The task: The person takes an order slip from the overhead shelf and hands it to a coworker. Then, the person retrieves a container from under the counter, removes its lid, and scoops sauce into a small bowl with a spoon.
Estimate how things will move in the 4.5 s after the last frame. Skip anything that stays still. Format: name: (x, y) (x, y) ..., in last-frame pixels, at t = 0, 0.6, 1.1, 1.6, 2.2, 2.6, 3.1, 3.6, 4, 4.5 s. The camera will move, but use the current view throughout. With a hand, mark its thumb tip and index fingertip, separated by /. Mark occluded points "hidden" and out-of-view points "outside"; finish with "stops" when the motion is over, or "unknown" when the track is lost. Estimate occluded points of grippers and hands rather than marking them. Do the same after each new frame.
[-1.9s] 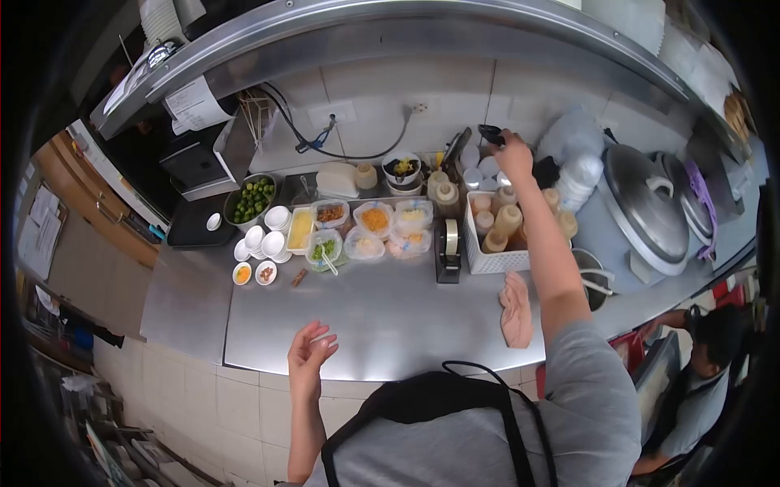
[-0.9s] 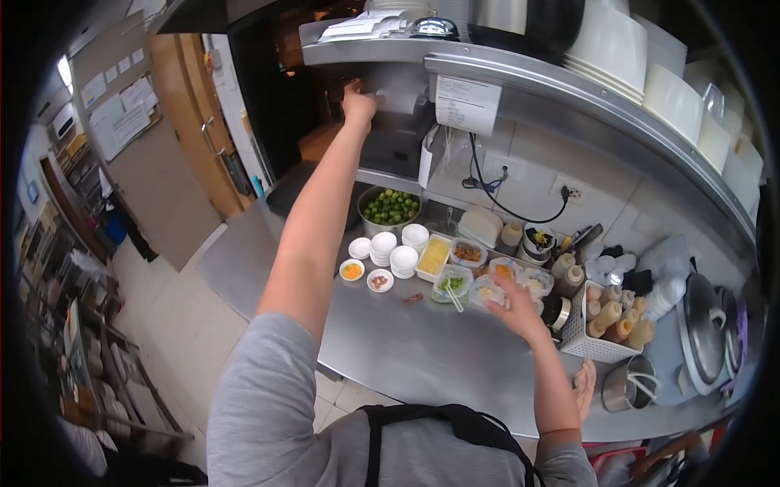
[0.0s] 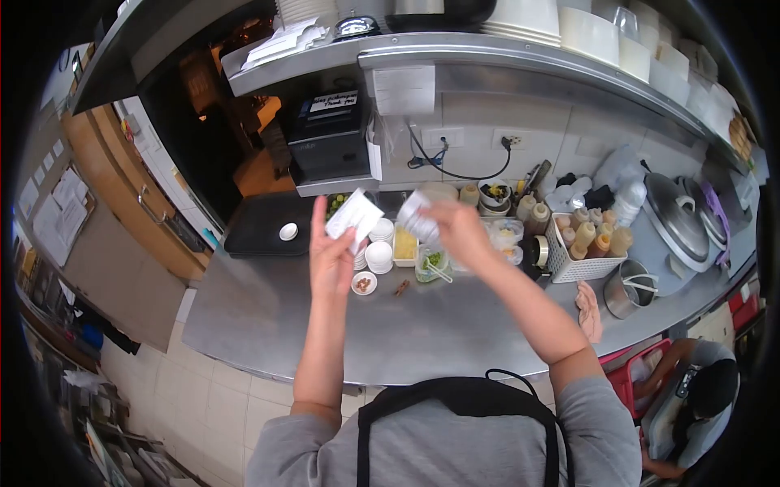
white printed order slip: (353, 219) (385, 299) (429, 326) (300, 378) (174, 387) (132, 416) (114, 461) hidden hidden hidden
short white printed order slip: (418, 215) (468, 82) stops
left hand: (352, 228)/(324, 194) (388, 310)/(378, 282) (419, 311)/(410, 282) (271, 406)/(262, 387) outside (131, 433)/(133, 431) (146, 481)/(150, 481) outside outside (171, 451)/(178, 449)
right hand: (435, 215)/(420, 207) (503, 138)/(508, 121) (442, 327)/(433, 313) (310, 368)/(298, 363) (177, 383)/(169, 379) (133, 405)/(128, 409) (112, 454)/(111, 459) unknown

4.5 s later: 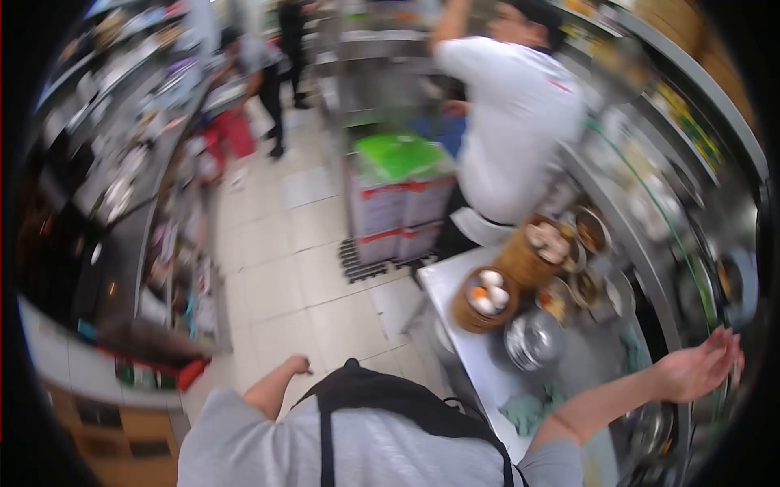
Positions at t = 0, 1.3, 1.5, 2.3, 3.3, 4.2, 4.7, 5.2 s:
pink cloth: (173, 124) (173, 124) (173, 124) (173, 124) (166, 131) (153, 172) (181, 121) (199, 108)
left hand: (315, 371)/(305, 365) (209, 293)/(207, 293) (193, 259)/(190, 261) (155, 179)/(151, 178) (151, 179)/(146, 180) (154, 170)/(149, 171) (151, 161)/(148, 162) (142, 170)/(139, 171)
right hand: (717, 344)/(731, 336) (228, 164)/(225, 153) (215, 149)/(212, 140) (183, 123)/(183, 120) (168, 131)/(164, 131) (164, 165)/(158, 167) (186, 118)/(180, 120) (193, 104)/(194, 104)

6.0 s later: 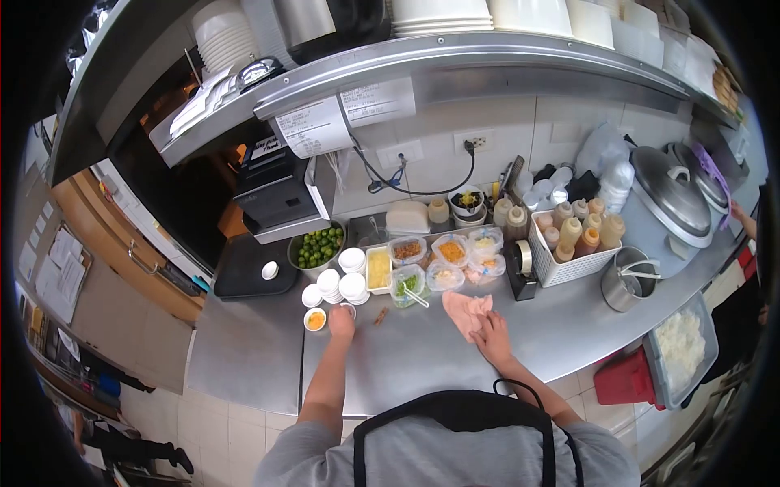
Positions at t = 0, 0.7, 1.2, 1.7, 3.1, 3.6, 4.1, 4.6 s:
small white sauce dish: hidden hidden hidden hidden (294, 340) (307, 330) stops
left hand: (348, 310)/(349, 310) (339, 297)/(316, 275) outside (278, 308)/(248, 242) (286, 343)/(284, 344) (297, 458)/(294, 458) outside outside
right hand: (474, 331)/(481, 312) (471, 333)/(477, 314) (471, 333)/(477, 313) (472, 332)/(477, 313) (471, 328)/(480, 308) (411, 365)/(405, 352) (343, 465)/(337, 459) (342, 405)/(344, 406)

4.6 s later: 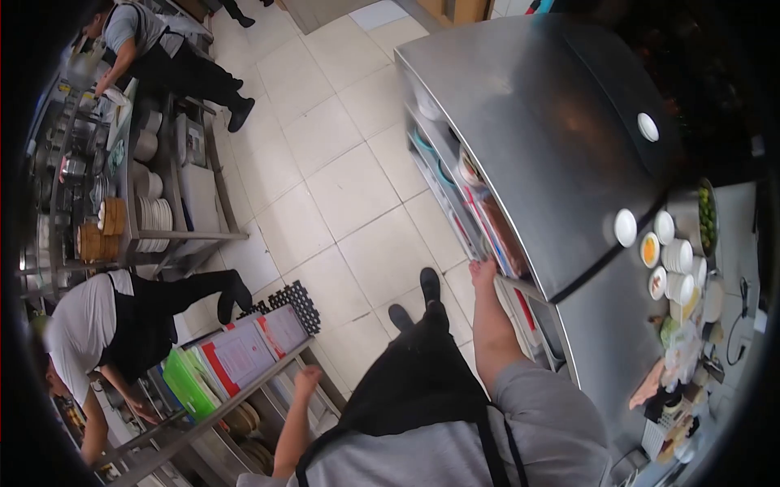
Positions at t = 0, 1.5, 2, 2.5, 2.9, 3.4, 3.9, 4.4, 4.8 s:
clear plastic jar of white sauce: hidden (530, 397) (652, 332) (681, 305) (668, 269) (682, 270) (696, 263) (690, 253) (675, 241)
round mustard-yellow lid: hidden (557, 387) (675, 365) (632, 362) stops
white plastic spoon: hidden hidden (643, 349) (674, 323) (719, 314) (717, 309) (711, 298) (698, 285) (656, 263)
left hand: (320, 369)/(316, 366) (505, 387)/(528, 326) (662, 295)/(668, 301) (701, 260)/(698, 263) (684, 215)/(683, 226) (710, 216)/(704, 226) (724, 211)/(716, 220) (718, 206)/(708, 205) (694, 195)/(689, 193)
right hand: (485, 252)/(481, 250) (571, 432)/(608, 361) (667, 389)/(703, 361) (676, 358)/(690, 349) (709, 337)/(717, 327) (708, 327)/(718, 314) (702, 319)/(712, 306) (691, 309)/(703, 294) (661, 282)/(661, 270)

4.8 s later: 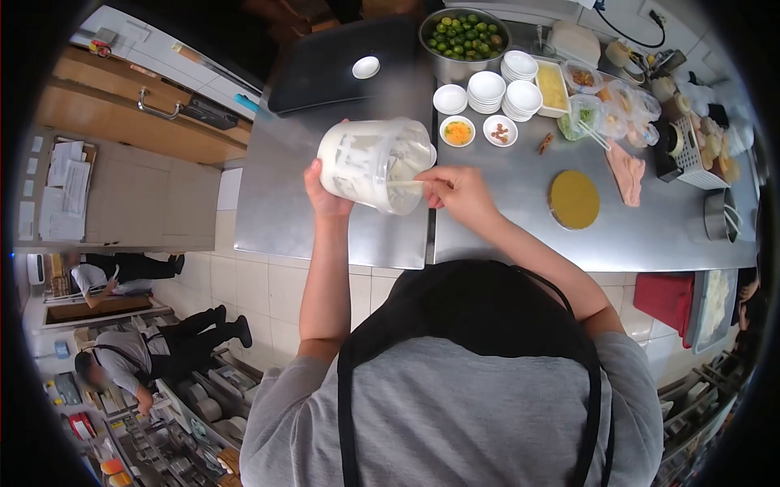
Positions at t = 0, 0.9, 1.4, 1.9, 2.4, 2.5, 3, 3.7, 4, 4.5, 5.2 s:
clear plastic jar of white sauce: (375, 164) (337, 180) (339, 180) (373, 177) (368, 222) (364, 247) (359, 372) (376, 345) (440, 339) (577, 337) (627, 306)
white plastic spoon: (403, 184) (424, 142) (424, 148) (393, 179) (395, 217) (390, 235) (367, 352) (394, 327) (467, 321) (596, 330) (638, 304)
left hand: (312, 155)/(346, 121) (295, 189)/(314, 166) (297, 191)/(314, 169) (333, 179)/(351, 158) (324, 233)/(340, 207) (326, 264)/(338, 236) (346, 391)/(341, 368) (356, 356)/(365, 330) (420, 351)/(445, 317) (551, 338)/(575, 303) (614, 300)/(625, 270)
right hand: (432, 180)/(419, 175) (458, 144)/(450, 139) (456, 151)/(442, 140) (418, 166)/(403, 155) (489, 219)/(496, 212) (483, 248)/(489, 245) (458, 306)/(464, 303) (520, 313)/(522, 310) (598, 308)/(598, 308) (619, 262)/(620, 255) (621, 276)/(623, 270)

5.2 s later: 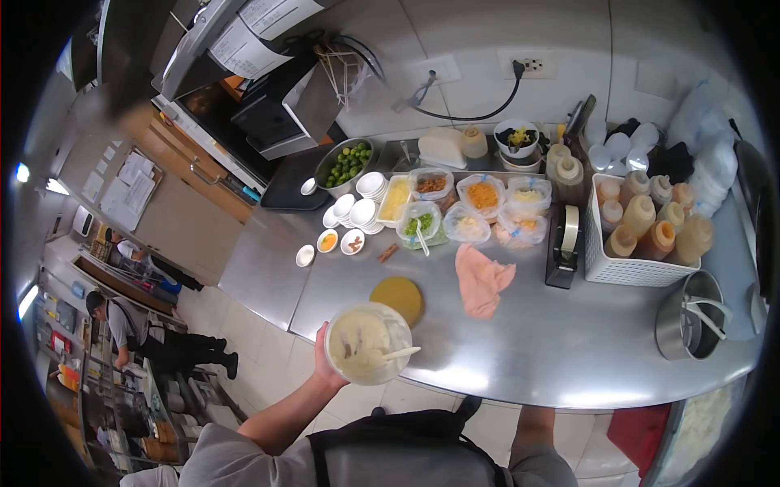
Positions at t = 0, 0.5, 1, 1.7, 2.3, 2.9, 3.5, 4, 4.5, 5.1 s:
clear plastic jar of white sauce: (368, 343) (374, 330) (357, 286) (365, 254) (378, 272) hidden hidden (365, 278) (364, 274) (402, 272)
white plastic spoon: (396, 354) (403, 345) (386, 299) (396, 264) (380, 295) (324, 300) (344, 284) (362, 270) (377, 288) (431, 290)
pale blue-white plastic bowl: hidden hidden hidden (449, 309) (401, 352) stops
left hand: (331, 320)/(361, 311) (322, 302)/(360, 297) (322, 261)/(356, 254) (321, 239)/(349, 224) (322, 248)/(358, 234) unknown
right hand: (540, 372)/(546, 366) (533, 367)/(541, 363) (530, 386)/(533, 380) (463, 337)/(460, 329) (400, 299)/(398, 284) (350, 323)/(334, 310) (370, 322)/(360, 305) (388, 313)/(374, 289) (409, 312)/(398, 289) (461, 304)/(452, 292)

